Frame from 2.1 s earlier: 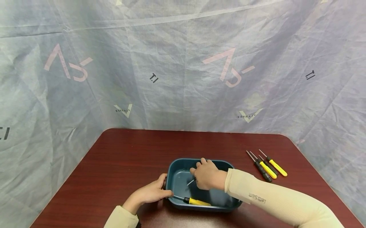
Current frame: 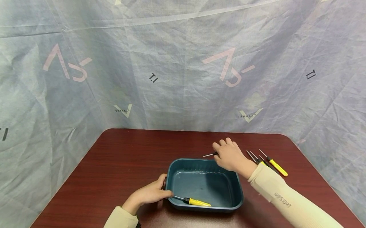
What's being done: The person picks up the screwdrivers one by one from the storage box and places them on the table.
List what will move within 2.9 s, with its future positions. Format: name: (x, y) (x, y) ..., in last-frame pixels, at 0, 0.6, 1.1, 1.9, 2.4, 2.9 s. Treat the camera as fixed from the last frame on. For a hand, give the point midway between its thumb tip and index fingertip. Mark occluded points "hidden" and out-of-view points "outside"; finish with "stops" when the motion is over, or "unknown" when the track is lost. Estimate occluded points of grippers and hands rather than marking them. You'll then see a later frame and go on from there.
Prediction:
black-handled screwdriver: (216, 153) (224, 146) (234, 141) (253, 138) (263, 139) (272, 144)
right hand: (217, 155) (225, 148) (234, 142) (252, 138) (262, 139) (272, 143)

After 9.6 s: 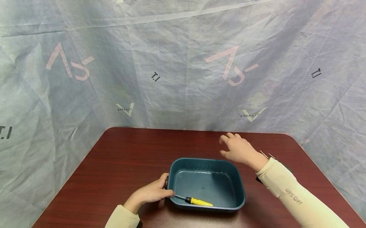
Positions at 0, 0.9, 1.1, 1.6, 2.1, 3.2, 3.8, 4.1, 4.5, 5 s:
yellow-handled screwdriver: (194, 201) (194, 201) (194, 201) (194, 201) (194, 201) (194, 200) (194, 198) (193, 197) (195, 192) (194, 187)
right hand: (221, 149) (199, 170) (196, 177) (194, 190) (197, 199) (198, 200) (196, 200) (195, 200) (196, 195) (194, 189)

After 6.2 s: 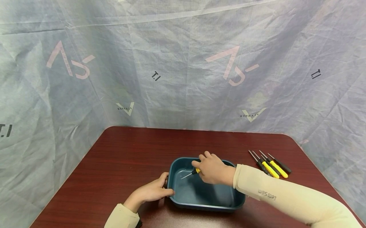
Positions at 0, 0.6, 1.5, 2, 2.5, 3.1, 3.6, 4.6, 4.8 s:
yellow-handled screwdriver: (198, 170) (203, 163) (213, 155) (219, 152) (226, 150) (234, 147) (242, 144) (256, 142) (258, 142)
right hand: (197, 171) (203, 163) (214, 156) (221, 153) (227, 151) (235, 148) (243, 145) (256, 143) (258, 142)

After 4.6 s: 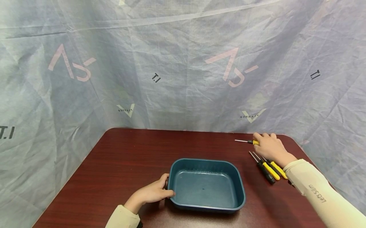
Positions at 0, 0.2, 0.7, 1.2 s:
yellow-handled screwdriver: (256, 142) (258, 142) (267, 143) (273, 145)
right hand: (255, 143) (258, 143) (266, 144) (273, 145)

